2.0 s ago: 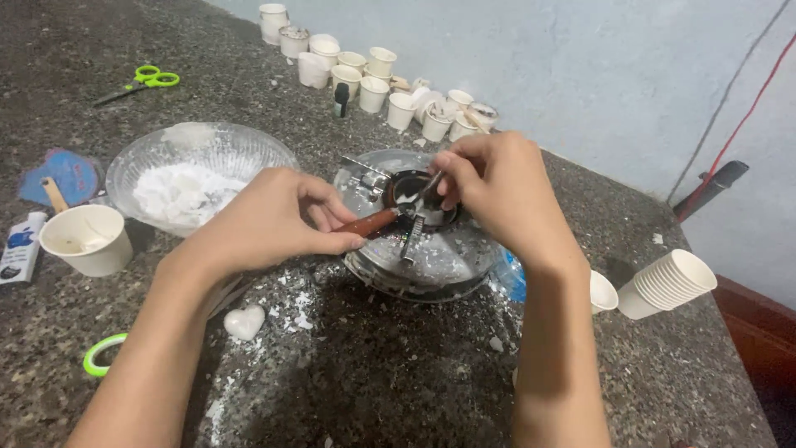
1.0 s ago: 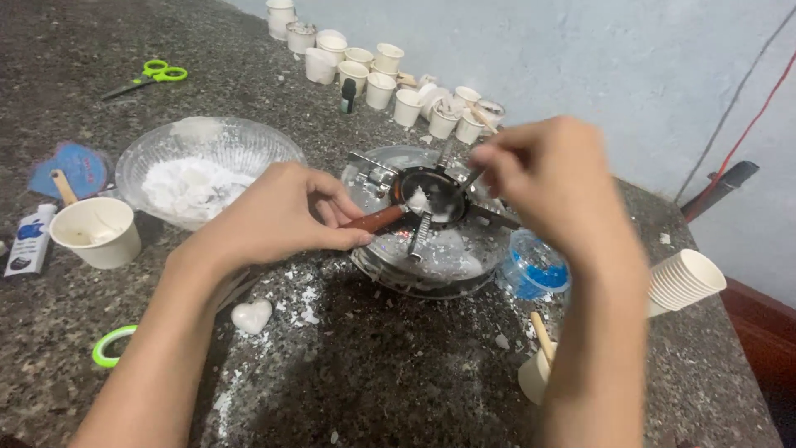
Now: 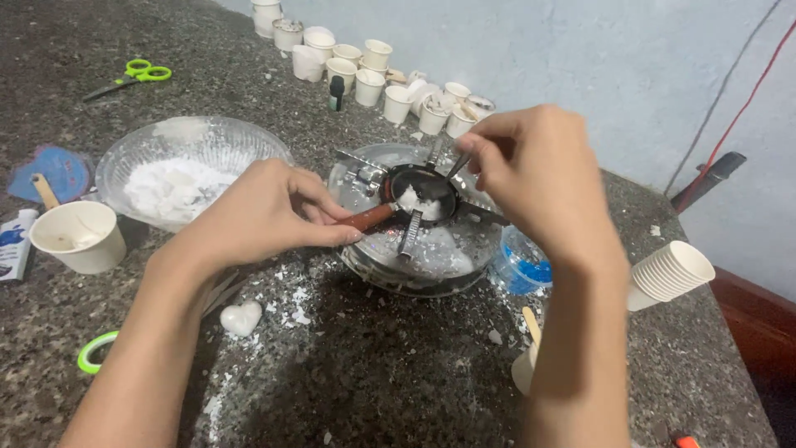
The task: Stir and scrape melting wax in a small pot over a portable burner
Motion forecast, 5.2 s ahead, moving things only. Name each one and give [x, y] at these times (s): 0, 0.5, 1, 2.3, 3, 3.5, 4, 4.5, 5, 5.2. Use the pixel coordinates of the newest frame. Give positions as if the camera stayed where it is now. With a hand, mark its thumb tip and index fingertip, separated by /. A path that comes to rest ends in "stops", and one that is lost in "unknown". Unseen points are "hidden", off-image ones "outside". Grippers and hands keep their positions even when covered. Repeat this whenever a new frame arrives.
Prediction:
small metal spoon: [456, 167] [447, 179] [439, 180] [445, 174] [443, 172] [445, 175] [438, 180] [431, 179] [442, 171] [436, 184]
right hand: [457, 146]/[450, 163] [452, 157]/[447, 169] [422, 150]/[417, 166] [446, 141]/[438, 180] [444, 143]/[438, 177] [445, 143]/[440, 183] [443, 141]/[433, 178] [440, 138]/[425, 170] [447, 136]/[435, 173] [436, 148]/[433, 187]

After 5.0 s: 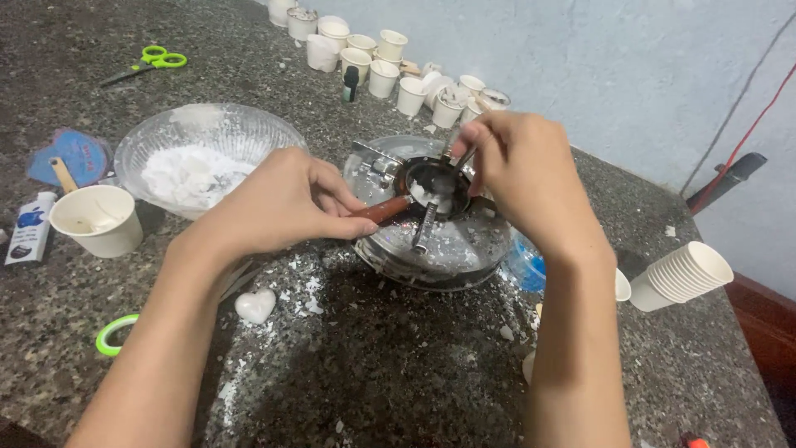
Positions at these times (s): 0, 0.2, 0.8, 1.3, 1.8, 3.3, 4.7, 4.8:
small metal spoon: [461, 163] [455, 176] [444, 169] [461, 153] [477, 158] [458, 162] stops
right hand: [468, 127]/[454, 165] [456, 140]/[452, 179] [448, 137]/[437, 171] [474, 120]/[453, 151] [489, 121]/[473, 155] [467, 132]/[450, 160] [465, 136]/[450, 168] [462, 137]/[449, 168]

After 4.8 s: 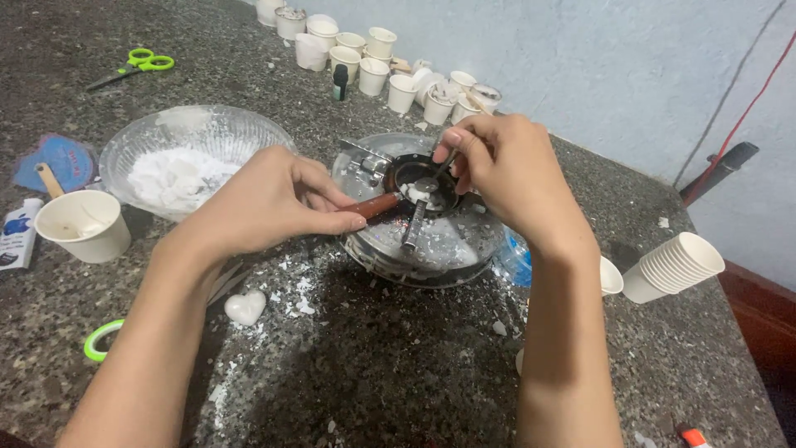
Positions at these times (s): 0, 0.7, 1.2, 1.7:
small metal spoon: [444, 165] [443, 168] [454, 149] [445, 170]
right hand: [449, 135]/[438, 166] [445, 137]/[431, 168] [462, 115]/[444, 148] [450, 134]/[434, 161]

